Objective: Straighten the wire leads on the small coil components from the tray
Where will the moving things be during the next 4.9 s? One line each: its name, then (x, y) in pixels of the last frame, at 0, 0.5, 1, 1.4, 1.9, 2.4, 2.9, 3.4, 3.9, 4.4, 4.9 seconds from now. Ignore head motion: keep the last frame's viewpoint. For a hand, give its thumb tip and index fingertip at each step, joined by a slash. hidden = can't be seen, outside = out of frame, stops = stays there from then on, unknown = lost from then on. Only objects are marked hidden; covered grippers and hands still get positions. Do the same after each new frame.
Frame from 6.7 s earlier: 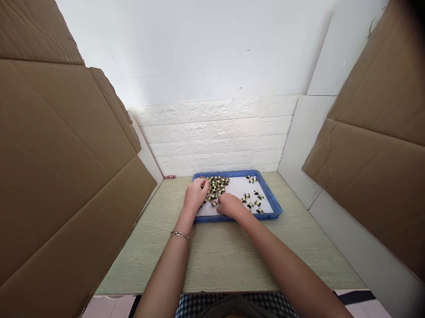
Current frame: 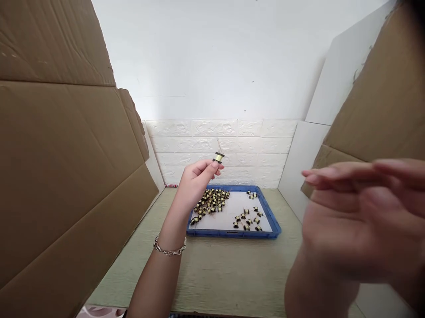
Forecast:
small yellow and black coil with wire leads: (218, 157) (227, 164) (232, 171) (232, 164) (229, 164) (225, 166) (224, 166) (222, 165) (223, 166) (220, 165) (219, 164)
left hand: (218, 162)/(223, 170) (227, 168)/(230, 177) (229, 173)/(230, 184) (232, 175)/(228, 158) (233, 173)/(225, 156) (230, 169)/(227, 161) (228, 169)/(225, 163) (227, 168)/(224, 160) (226, 169)/(225, 162) (223, 168)/(222, 161) (222, 165)/(220, 163)
right hand: (350, 185)/(369, 158) (242, 158)/(234, 158) (236, 162)/(233, 166) (237, 157)/(235, 160) (233, 159)/(232, 162) (231, 161)/(230, 165) (232, 160)/(230, 163) (232, 161)/(230, 164) (235, 161)/(234, 158) (230, 165)/(229, 165) (230, 165)/(226, 166)

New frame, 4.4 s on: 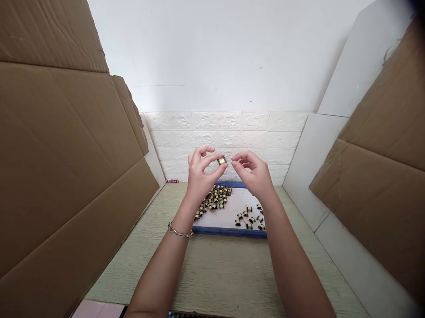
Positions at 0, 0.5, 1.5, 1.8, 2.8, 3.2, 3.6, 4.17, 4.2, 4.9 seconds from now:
right hand: (233, 162)/(232, 162) (233, 161)/(229, 163) (230, 163)/(226, 167) (229, 163)/(226, 167) (231, 161)/(229, 165) (230, 163)/(227, 165) stops

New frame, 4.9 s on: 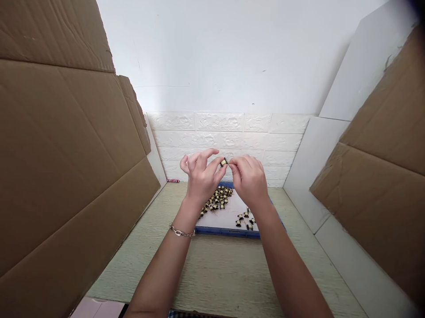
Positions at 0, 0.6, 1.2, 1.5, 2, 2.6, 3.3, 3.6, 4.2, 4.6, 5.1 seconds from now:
right hand: (231, 165)/(229, 168) (237, 161)/(234, 164) (236, 163)/(234, 167) (235, 163)/(234, 168) (233, 165)/(231, 169) (230, 167)/(227, 172) (232, 165)/(229, 170) (233, 166)/(230, 170) (235, 166)/(233, 170) (244, 163)/(241, 162) (238, 165)/(234, 163)

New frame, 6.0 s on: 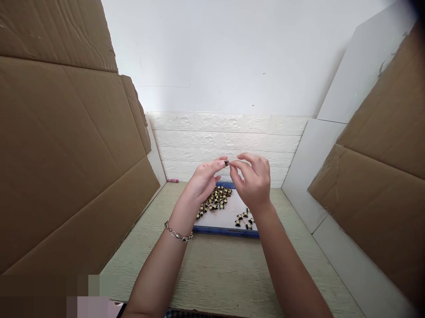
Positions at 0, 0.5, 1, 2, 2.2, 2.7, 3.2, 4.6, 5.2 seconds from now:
left hand: (225, 162)/(227, 164) (228, 165)/(227, 160) (228, 167)/(227, 161) (229, 169)/(231, 165) (229, 170)/(232, 165) (231, 167)/(230, 163) (227, 161)/(229, 163) (231, 168)/(231, 162) (232, 169)/(232, 164)
right hand: (233, 165)/(231, 163) (238, 163)/(235, 162) (240, 165)/(236, 164) (240, 167)/(233, 169) (240, 167)/(234, 169) (243, 163)/(240, 160) (243, 166)/(233, 164) (248, 163)/(241, 158) (241, 167)/(236, 170)

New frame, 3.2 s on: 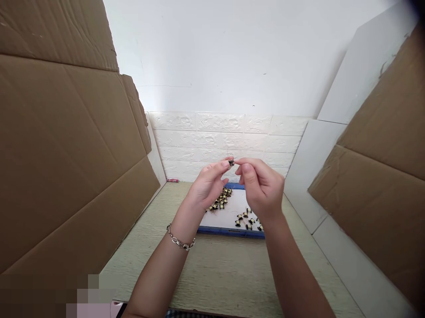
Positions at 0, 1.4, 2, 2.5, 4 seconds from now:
left hand: (229, 161)/(231, 163) (232, 168)/(232, 162) stops
right hand: (245, 166)/(235, 164) (250, 163)/(243, 158) (243, 167)/(238, 170) (245, 163)/(242, 167) (245, 166)/(241, 169)

